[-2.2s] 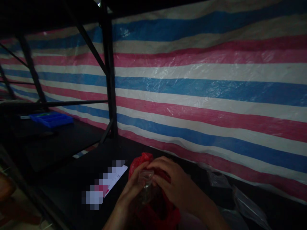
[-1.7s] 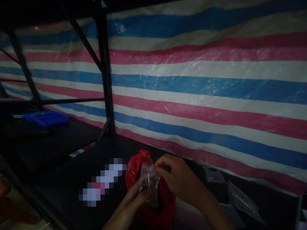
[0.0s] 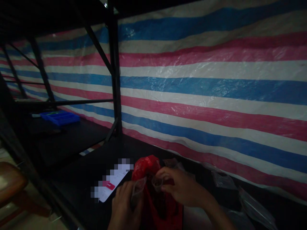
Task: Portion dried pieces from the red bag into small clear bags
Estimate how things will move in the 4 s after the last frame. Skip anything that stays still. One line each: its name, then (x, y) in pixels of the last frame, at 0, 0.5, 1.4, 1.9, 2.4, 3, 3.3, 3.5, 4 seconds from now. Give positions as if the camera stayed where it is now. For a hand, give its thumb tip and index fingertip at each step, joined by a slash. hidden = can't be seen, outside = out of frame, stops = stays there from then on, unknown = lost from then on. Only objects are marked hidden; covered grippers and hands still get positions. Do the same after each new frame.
small clear zip bag: (138, 192) (147, 189) (144, 192) (142, 194) (120, 193) (136, 194) (140, 195) (137, 198) (129, 189)
small clear plastic scoop cup: (157, 183) (157, 183) (160, 182) hidden hidden (151, 182) (150, 189) (144, 191) (153, 183)
left hand: (140, 192)/(142, 186) (148, 189)/(151, 183) unknown
right hand: (162, 190)/(152, 182) (158, 190)/(149, 181) (163, 182)/(156, 180) (161, 193)/(151, 190) (158, 203)/(148, 193) (156, 192)/(147, 180) (151, 197)/(142, 187) (150, 192)/(133, 185) (148, 191)/(146, 179)

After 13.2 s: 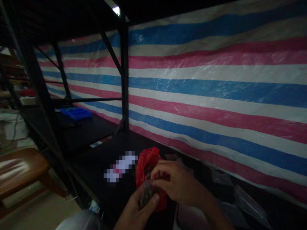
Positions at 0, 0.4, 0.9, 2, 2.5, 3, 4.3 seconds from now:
small clear zip bag: (146, 194) (137, 177) (141, 164) (154, 178) (149, 170) (150, 174) (155, 178)
small clear plastic scoop cup: hidden hidden hidden (148, 170) (159, 171) hidden hidden
left hand: (158, 192)/(159, 183) (143, 175)/(141, 173) (146, 170)/(146, 161) (147, 175)/(153, 171) (150, 163)/(151, 168) (150, 166)/(151, 170) (149, 171)/(149, 162)
right hand: (154, 183)/(150, 184) (158, 179)/(150, 175) (161, 169)/(150, 166) (151, 176)/(141, 167) (164, 174)/(153, 167) (161, 186)/(150, 178) (147, 181)/(146, 172)

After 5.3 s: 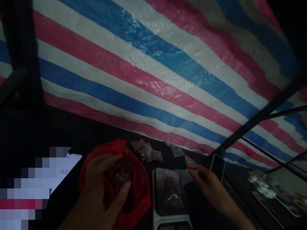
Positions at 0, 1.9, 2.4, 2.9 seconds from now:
small clear zip bag: (173, 190) (135, 180) (130, 181) (133, 172)
left hand: (123, 177)/(119, 157) (120, 191)/(122, 177) (118, 174)/(125, 172) (123, 183)/(131, 160)
right hand: (188, 169)/(185, 167) (129, 162)/(129, 147) (121, 163)/(119, 150) (131, 168)/(130, 161)

